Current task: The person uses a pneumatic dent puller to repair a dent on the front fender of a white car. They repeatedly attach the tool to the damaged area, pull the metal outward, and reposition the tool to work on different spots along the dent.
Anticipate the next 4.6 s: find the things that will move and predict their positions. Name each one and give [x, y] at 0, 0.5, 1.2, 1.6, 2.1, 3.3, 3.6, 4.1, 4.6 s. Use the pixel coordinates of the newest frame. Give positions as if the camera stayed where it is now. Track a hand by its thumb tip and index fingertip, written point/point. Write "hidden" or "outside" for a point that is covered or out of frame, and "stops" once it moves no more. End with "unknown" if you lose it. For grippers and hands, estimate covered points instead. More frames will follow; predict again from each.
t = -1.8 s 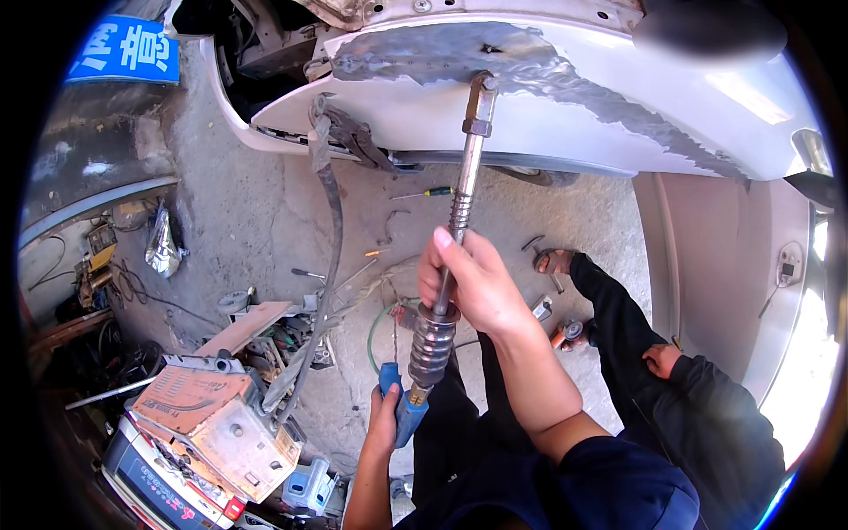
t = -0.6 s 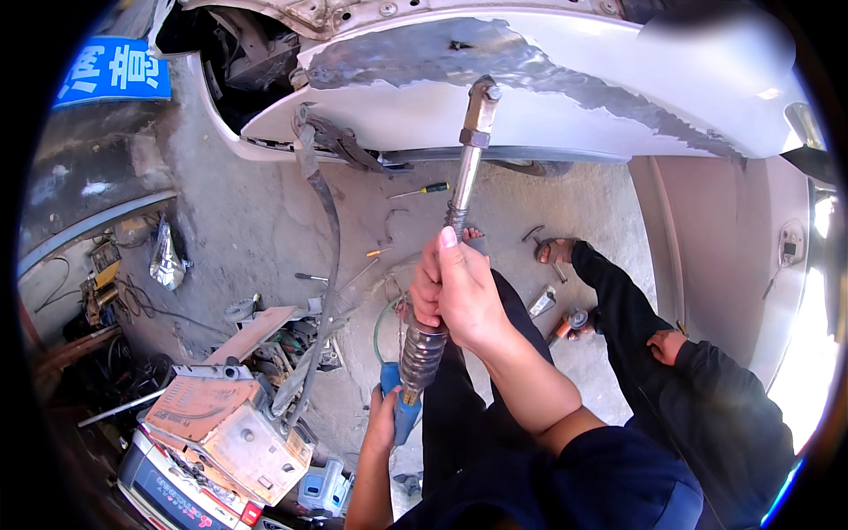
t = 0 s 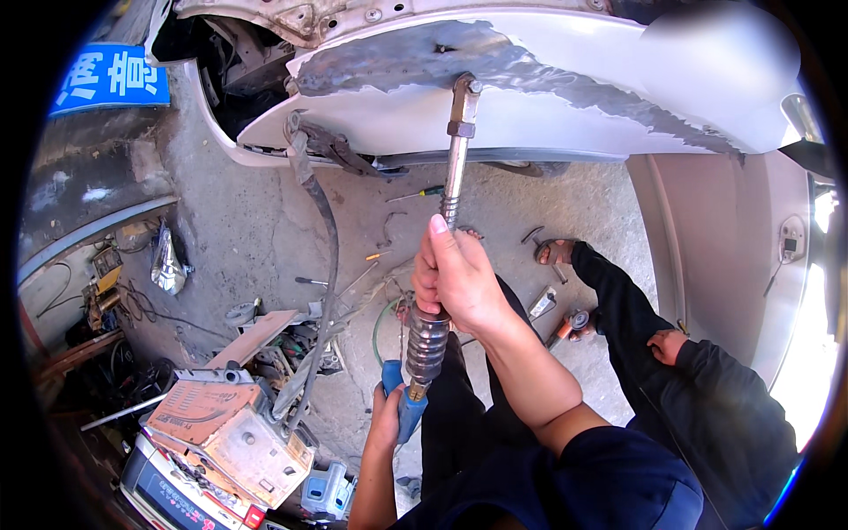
slide-hammer dent puller with blue grip: [439, 276] [437, 273] [446, 279] [481, 294] [495, 333] [444, 282] stops
left hand: [394, 387]/[394, 379] [390, 387]/[395, 385] [403, 393]/[396, 381] [404, 393]/[407, 386] [396, 378]/[398, 377] [403, 375]/[420, 388] [398, 376]/[415, 386] [397, 380]/[403, 379] [379, 372]/[378, 368]
right hand: [437, 218]/[437, 265] [391, 287]/[405, 297] [470, 208]/[462, 273] [509, 244]/[481, 294] [578, 244]/[534, 291] [428, 241]/[434, 260] [427, 202]/[433, 228] [466, 197]/[442, 254] [465, 230]/[451, 279]

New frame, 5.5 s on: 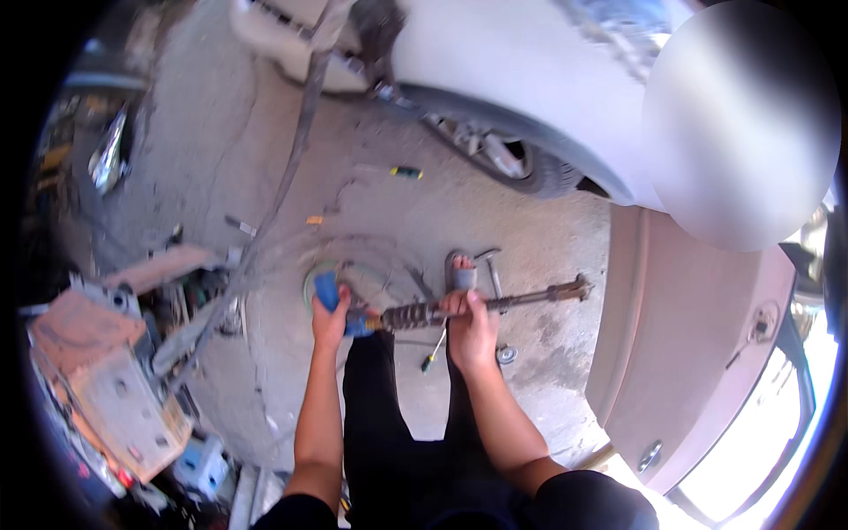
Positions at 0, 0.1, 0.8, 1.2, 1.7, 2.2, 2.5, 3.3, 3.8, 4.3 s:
slide-hammer dent puller with blue grip: [444, 311] [427, 287] [396, 239] [369, 320] [369, 320] hidden hidden hidden hidden hidden
left hand: [343, 292]/[329, 284] [342, 282]/[320, 273] [361, 253]/[338, 247] [380, 500]/[374, 498] [509, 456]/[508, 451] [332, 527]/[328, 526] [359, 510]/[357, 506] [383, 448]/[390, 441] [369, 480]/[372, 477] [319, 498]/[323, 494]
right hand: [475, 289]/[468, 302] [471, 267]/[466, 275] [451, 206]/[444, 210] [478, 262]/[473, 260] [372, 314]/[357, 295] [324, 397]/[324, 392] [273, 380]/[271, 383] [202, 433]/[203, 431] [180, 380]/[180, 381] [167, 388]/[168, 388]

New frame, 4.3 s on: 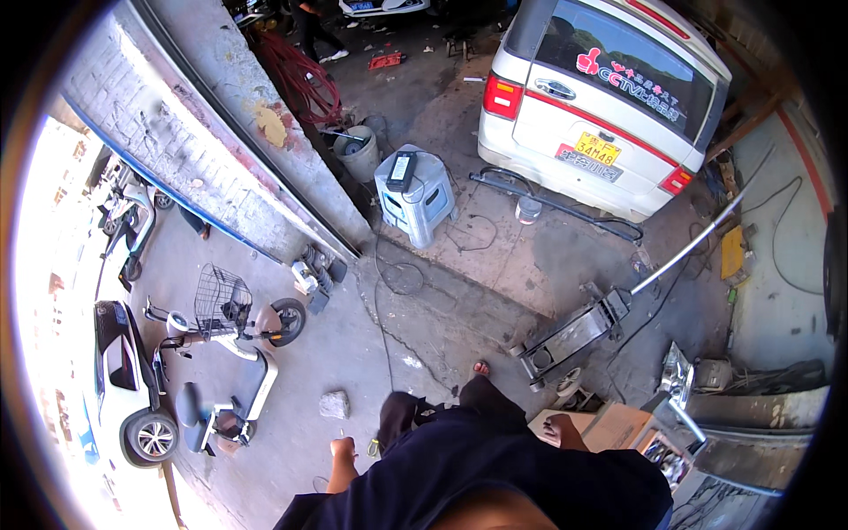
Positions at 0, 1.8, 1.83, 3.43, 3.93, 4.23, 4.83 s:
left hand: [354, 437]/[353, 437] [395, 108]/[388, 107] [397, 108]/[390, 107] [409, 39]/[407, 40] [395, 55]/[394, 56] [409, 35]/[409, 36] [456, 38]/[452, 39]
right hand: [552, 420]/[551, 420] [526, 126]/[524, 127] [523, 121]/[521, 122] [494, 72]/[493, 73] [475, 16]/[477, 16] [493, 27]/[493, 30] [509, 52]/[517, 52]

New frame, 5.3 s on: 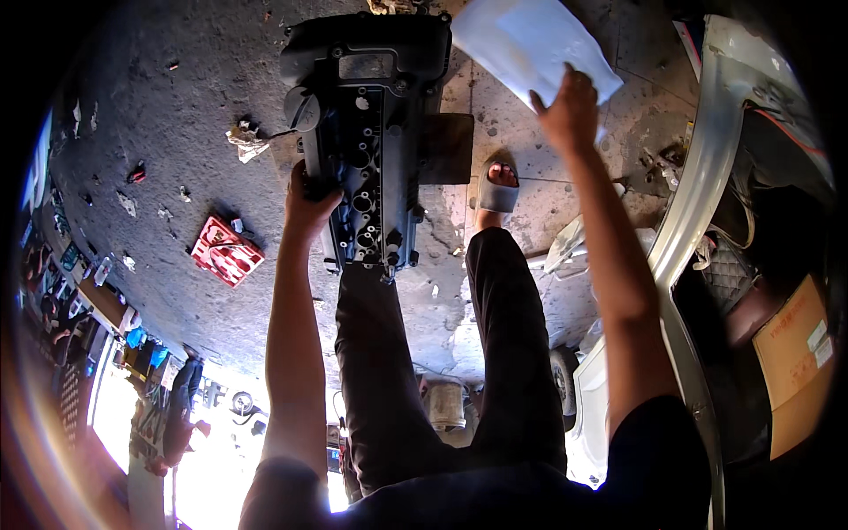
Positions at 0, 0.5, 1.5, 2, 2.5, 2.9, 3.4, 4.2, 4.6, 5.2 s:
small wooden stool: [431, 150] [431, 150] [431, 150] [431, 150] [431, 150] [394, 187] [431, 490] [368, 521] [331, 515] [297, 491]
black engine valve cover: [367, 139] [373, 141] [616, 72] [564, 37] [548, 57] [548, 57] [548, 57] hidden hidden hidden
white foam wrapping sheet: [533, 46] [527, 45] [490, 30] [508, 48] [530, 75] [530, 75] [530, 75] hidden hidden hidden
left hand: [337, 190]/[313, 162] [341, 205]/[320, 169] [492, 82]/[515, 73] [513, 93]/[545, 81] [274, 114]/[244, 109] [265, 148]/[281, 147] [436, 528]/[444, 473] [407, 522]/[400, 516] [359, 513]/[353, 508] [319, 492]/[314, 488]
right hand: [537, 91]/[569, 65] [386, 232]/[430, 177] [620, 96]/[633, 88] [558, 52]/[567, 49] [642, 135]/[633, 133] [521, 172]/[501, 166] [459, 486]/[446, 470] [312, 524]/[315, 517] [296, 521]/[299, 514] [267, 490]/[269, 486]

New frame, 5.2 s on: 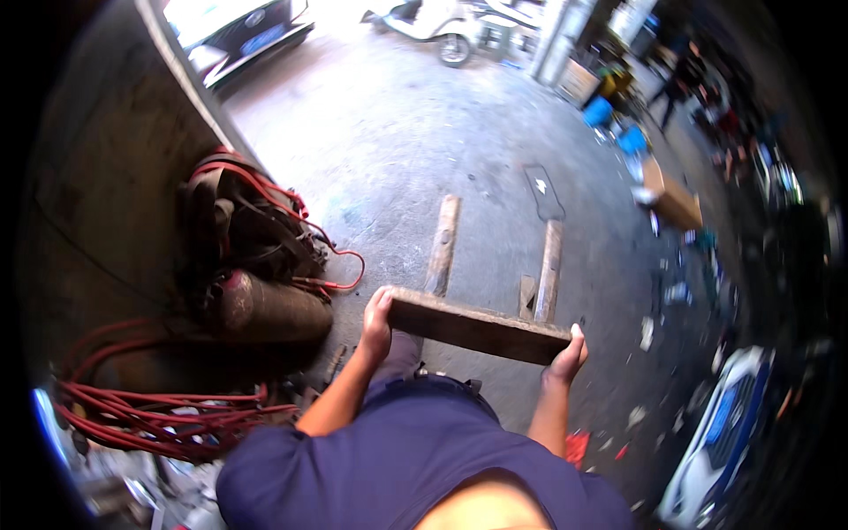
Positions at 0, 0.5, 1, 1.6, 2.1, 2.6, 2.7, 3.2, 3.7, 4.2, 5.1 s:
small wooden stool: [480, 329] [418, 116] [307, 57] [233, 48] [174, 75] [133, 103] [129, 107] [99, 145] [75, 199] [66, 261] [95, 326]
left hand: [385, 294]/[401, 290] [355, 110]/[361, 109] [264, 76]/[265, 75] [208, 70]/[208, 71] [160, 91]/[159, 93] [120, 119]/[120, 122] [117, 122]/[117, 125] [92, 158]/[92, 162] [72, 212]/[74, 215] [65, 275]/[67, 276] [104, 341]/[105, 338]
right hand: [577, 327]/[565, 328] [508, 120]/[500, 127] [354, 36]/[352, 43] [264, 22]/[263, 28] [189, 58]/[188, 62] [147, 79]/[147, 84] [143, 83]/[143, 87] [103, 134]/[103, 137] [73, 195]/[75, 198] [64, 259]/[67, 262] [94, 325]/[96, 318]

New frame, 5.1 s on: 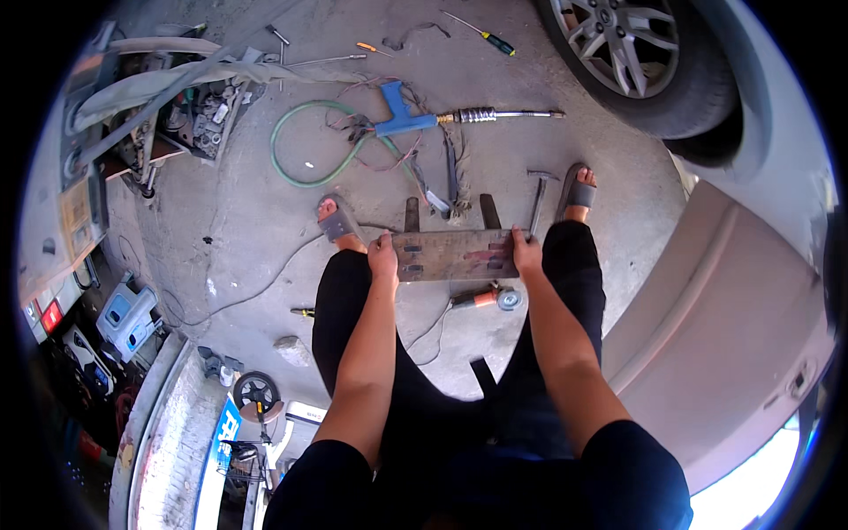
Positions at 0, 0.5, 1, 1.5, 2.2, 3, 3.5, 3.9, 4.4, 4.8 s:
slide-hammer dent puller with blue grip: [466, 117] [466, 117] [466, 117] [466, 117] [466, 117] [466, 117] [466, 117] [466, 117] [469, 106] [479, 94]
small wooden stool: [453, 254] [451, 231] [455, 220] [461, 216] [457, 193] [465, 218] [458, 227] stops
metal body hammer: [539, 200] [539, 200] [539, 200] [535, 202] [531, 136] stops
left hand: [383, 228]/[387, 237] [376, 199]/[372, 209] [376, 183]/[372, 191] [373, 190]/[373, 196] [445, 287]/[427, 270] [447, 249]/[438, 236] [412, 77]/[402, 79] [379, 112]/[360, 113] [393, 107]/[370, 116] [387, 83]/[362, 90]
right hand: [514, 220]/[522, 231] [511, 223]/[506, 237] [509, 224]/[502, 238] [533, 196]/[543, 196] [541, 203]/[539, 200] [478, 257]/[477, 250] [496, 84]/[499, 90] [489, 102]/[486, 110] [474, 95]/[474, 103] [470, 119]/[477, 95]

